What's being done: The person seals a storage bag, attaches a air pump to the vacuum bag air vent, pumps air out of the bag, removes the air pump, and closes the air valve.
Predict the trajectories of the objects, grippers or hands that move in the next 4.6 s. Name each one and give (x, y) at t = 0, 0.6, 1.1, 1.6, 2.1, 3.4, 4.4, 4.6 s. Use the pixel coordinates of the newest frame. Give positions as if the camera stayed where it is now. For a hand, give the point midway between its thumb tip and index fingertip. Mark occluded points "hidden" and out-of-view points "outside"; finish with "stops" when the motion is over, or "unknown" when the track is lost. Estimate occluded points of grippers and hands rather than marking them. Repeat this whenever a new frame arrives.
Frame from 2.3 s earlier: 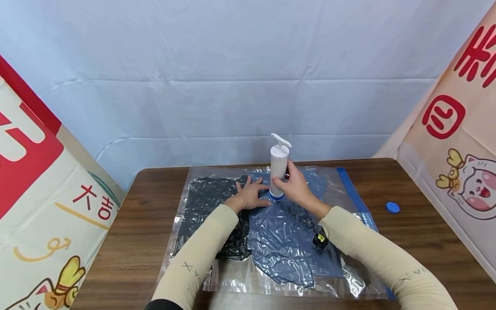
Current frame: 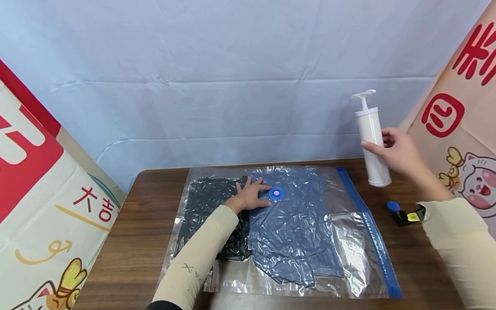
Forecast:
white hand air pump: (373, 145) (406, 172) (412, 191) (412, 195) stops
right hand: (374, 140) (404, 165) (411, 189) (411, 194) (412, 192) (415, 186) (402, 206) (400, 206)

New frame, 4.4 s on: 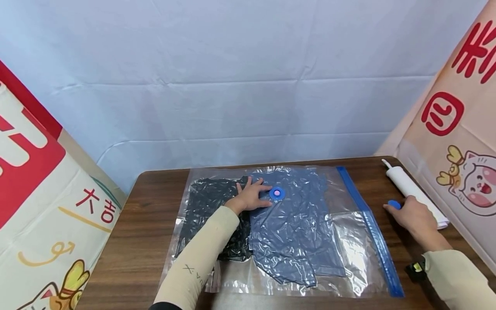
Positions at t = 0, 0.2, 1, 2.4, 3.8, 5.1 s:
blue round valve cap: (394, 205) (394, 205) (377, 187) (296, 183) (276, 191) (277, 191)
right hand: (403, 206) (400, 205) (379, 188) (299, 185) (280, 193) (282, 191)

